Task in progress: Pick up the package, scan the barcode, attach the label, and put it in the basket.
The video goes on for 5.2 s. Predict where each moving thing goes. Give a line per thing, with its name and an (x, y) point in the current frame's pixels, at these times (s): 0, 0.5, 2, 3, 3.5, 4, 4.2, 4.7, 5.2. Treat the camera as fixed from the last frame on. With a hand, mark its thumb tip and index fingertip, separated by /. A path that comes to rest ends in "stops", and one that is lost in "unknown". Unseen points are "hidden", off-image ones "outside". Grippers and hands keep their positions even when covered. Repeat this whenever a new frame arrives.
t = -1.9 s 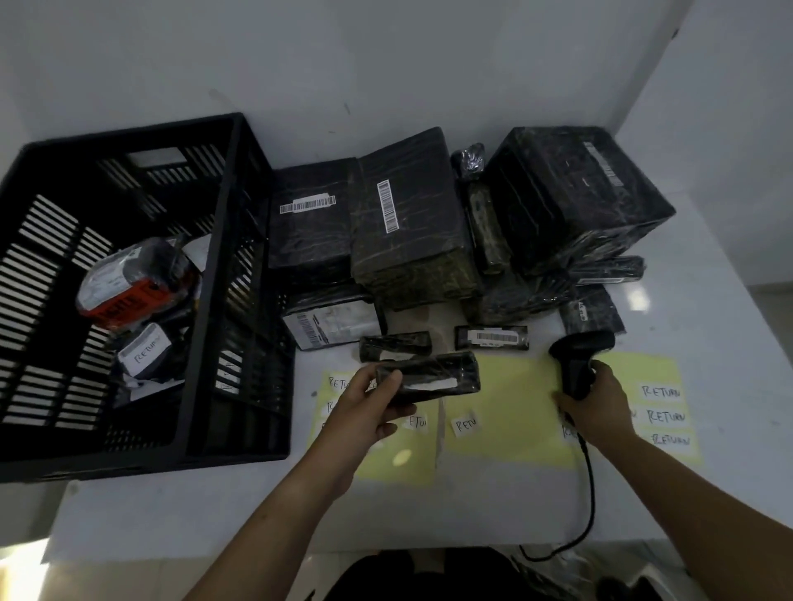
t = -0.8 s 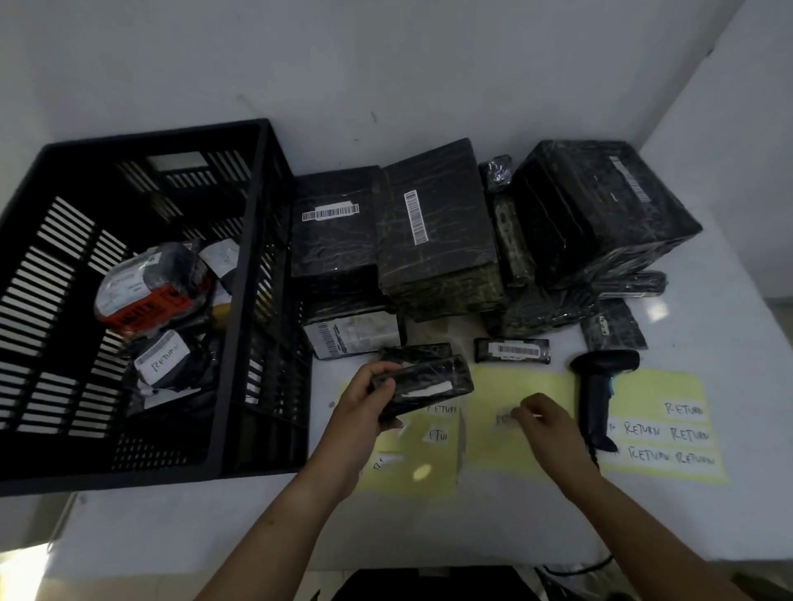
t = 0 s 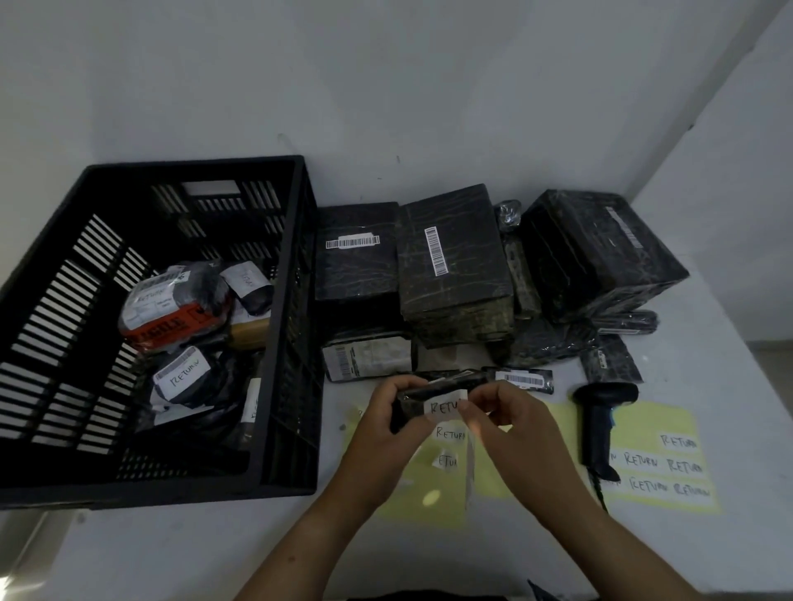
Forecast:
small black wrapped package: (442, 397) (438, 396) (449, 403) (471, 392) (395, 351) (144, 339) (218, 378) (281, 409) (285, 415)
white RETURN label: (446, 405) (438, 400) (448, 405) (468, 393) (397, 350) (126, 341) (210, 377) (277, 408) (282, 415)
left hand: (432, 413)/(433, 387) (434, 396)/(426, 381) (425, 388)/(433, 386) (425, 371)/(449, 378) (312, 345)/(324, 327) (15, 363)/(30, 337) (24, 365)/(43, 343) stops
right hand: (463, 402)/(465, 411) (458, 395)/(456, 404) (471, 393)/(470, 385) (508, 392)/(500, 360) (455, 355)/(443, 327) (183, 326)/(182, 316) (227, 348)/(228, 340) (268, 381)/(275, 373) (273, 388)/(280, 373)

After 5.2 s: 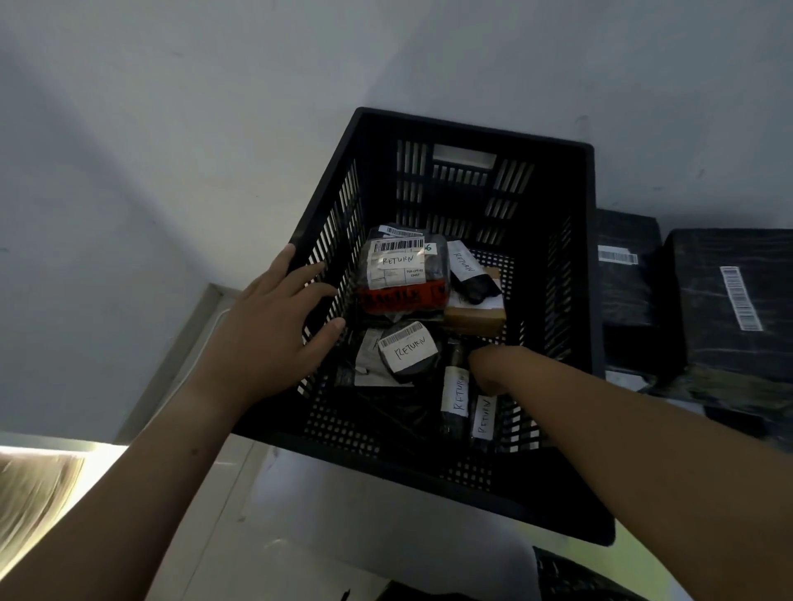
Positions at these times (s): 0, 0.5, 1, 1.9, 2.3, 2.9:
small black wrapped package: (484, 418) (526, 427) hidden hidden hidden hidden
small black wrapped package: (710, 461) (710, 461) (710, 461) (648, 432) outside outside
white RETURN label: (484, 418) (526, 428) hidden hidden hidden hidden
left hand: (338, 319)/(331, 295) (396, 329)/(396, 296) (723, 404)/(701, 367) (699, 428)/(669, 396) (787, 488)/(759, 409) outside
right hand: (484, 387)/(481, 370) (553, 368)/(538, 311) (739, 490)/(728, 445) (676, 452)/(673, 419) outside outside

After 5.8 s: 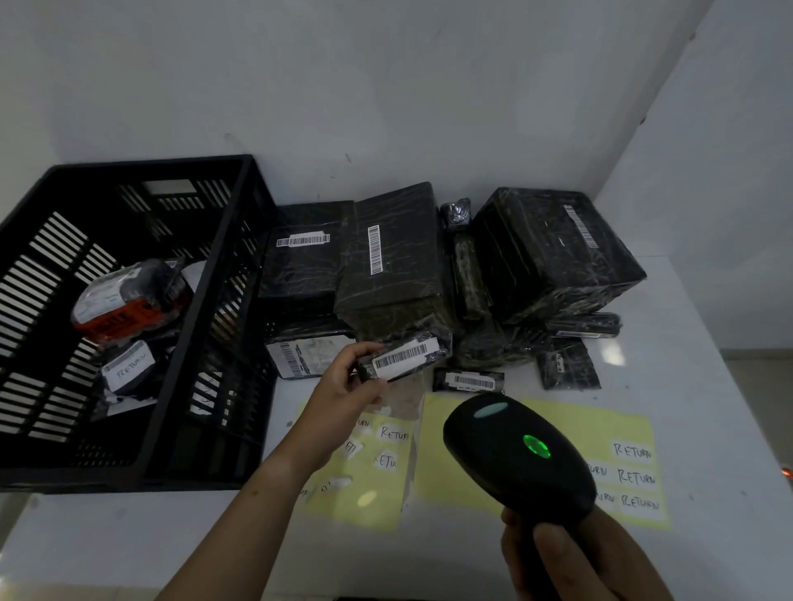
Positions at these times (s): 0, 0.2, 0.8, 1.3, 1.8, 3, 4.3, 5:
small black wrapped package: hidden hidden (386, 373) (344, 393) (320, 392) (303, 392) (296, 423) (298, 437)
white RETURN label: (394, 434) (394, 434) (394, 434) (394, 434) (394, 434) (386, 432) (287, 436) (300, 447)

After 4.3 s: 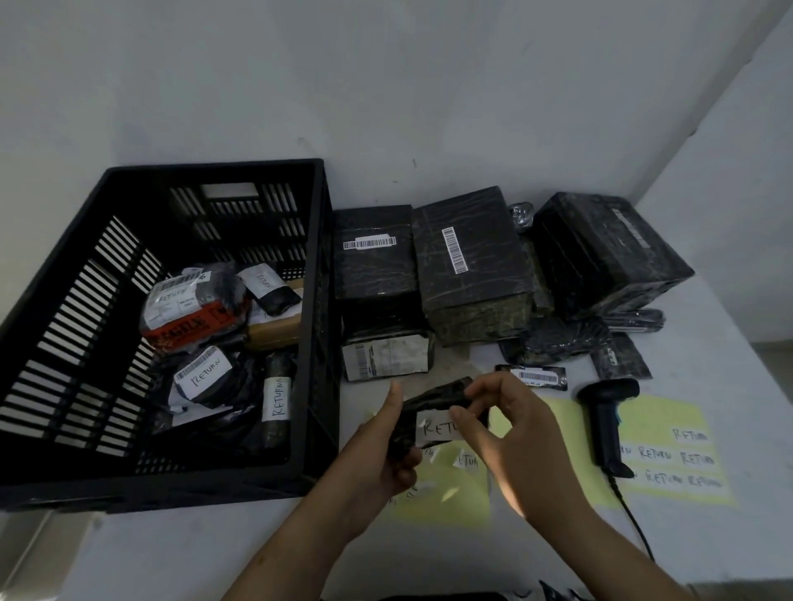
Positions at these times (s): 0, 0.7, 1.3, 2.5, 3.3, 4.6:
small black wrapped package: (434, 415) (447, 426) (451, 411) (504, 380) (209, 364) (247, 387)
white RETURN label: (437, 426) (445, 438) (451, 418) (505, 383) (203, 364) (243, 392)
left hand: (409, 383)/(431, 416) (446, 421)/(453, 426) (427, 400)/(425, 400) (468, 359)/(473, 366) (59, 361)/(58, 344) (72, 382)/(72, 361)
right hand: (452, 413)/(466, 404) (451, 427)/(469, 410) (473, 401)/(495, 356) (535, 377)/(539, 344) (223, 324)/(208, 300) (246, 349)/(245, 342)

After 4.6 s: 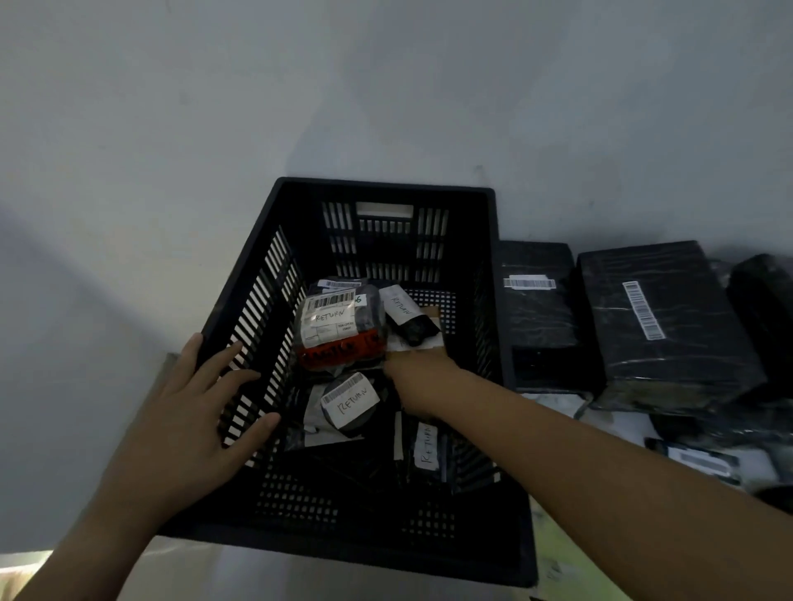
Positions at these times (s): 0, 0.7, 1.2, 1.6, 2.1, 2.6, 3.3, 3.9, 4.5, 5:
small black wrapped package: (694, 460) (694, 460) (691, 460) (677, 462) (729, 479) (744, 503) (707, 464) (663, 454) (678, 460) (662, 471)
black barcode scanner: (785, 516) (785, 516) (785, 516) (785, 516) (785, 516) (785, 516) outside outside hidden outside
left hand: (272, 415)/(254, 382) (613, 467)/(568, 419) (588, 476)/(532, 436) (585, 476)/(531, 438) (745, 500)/(705, 463) (786, 521)/(758, 546) (717, 486)/(714, 470) (652, 461)/(662, 454) (667, 466)/(673, 457) (654, 477)/(663, 473)
right hand: (403, 387)/(396, 377) (703, 508)/(687, 469) (729, 484)/(715, 460) (731, 486)/(712, 459) (758, 539)/(765, 505) outside outside outside outside outside/(780, 537)

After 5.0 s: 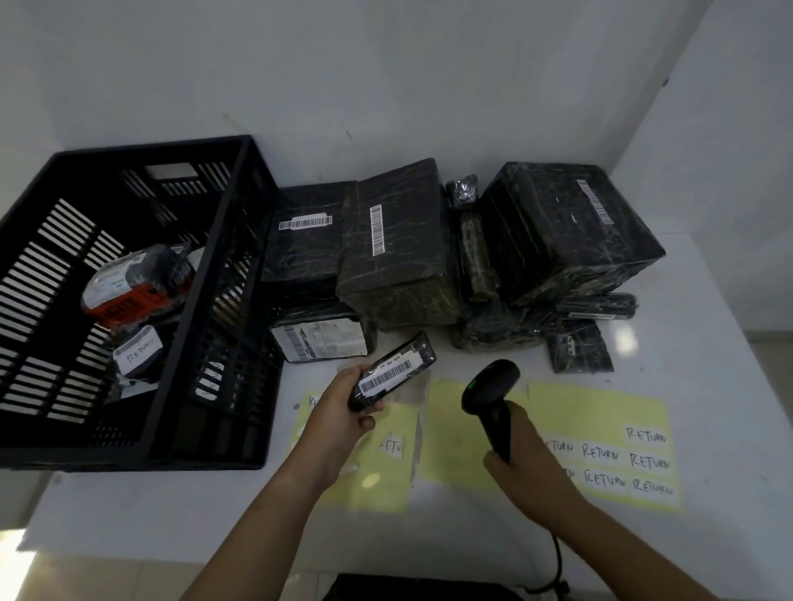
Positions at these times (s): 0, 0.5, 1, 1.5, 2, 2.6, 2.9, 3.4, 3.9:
small black wrapped package: (392, 371) (356, 394) (340, 393) (310, 389) (317, 385) (321, 383) (336, 385) (343, 393) (349, 390)
black barcode scanner: (493, 405) (461, 387) (409, 380) (357, 383) (357, 383) (357, 383) (357, 383) (357, 383) hidden
white RETURN label: (393, 445) (393, 445) (393, 445) (393, 447) (395, 413) (331, 400) (336, 394) stops
left hand: (362, 374)/(381, 371) (320, 396)/(344, 400) (310, 389)/(332, 394) (292, 400)/(297, 392) (291, 397)/(302, 386) (284, 364)/(315, 375) (274, 365)/(316, 365) (342, 395)/(339, 383) (331, 381)/(334, 380)
right hand: (491, 455)/(492, 412) (477, 436)/(496, 399) (450, 441)/(466, 416) (410, 449)/(411, 451) (398, 408)/(404, 426) (337, 392)/(363, 413) (342, 389)/(361, 412) (351, 390)/(376, 407) (359, 376)/(385, 351)

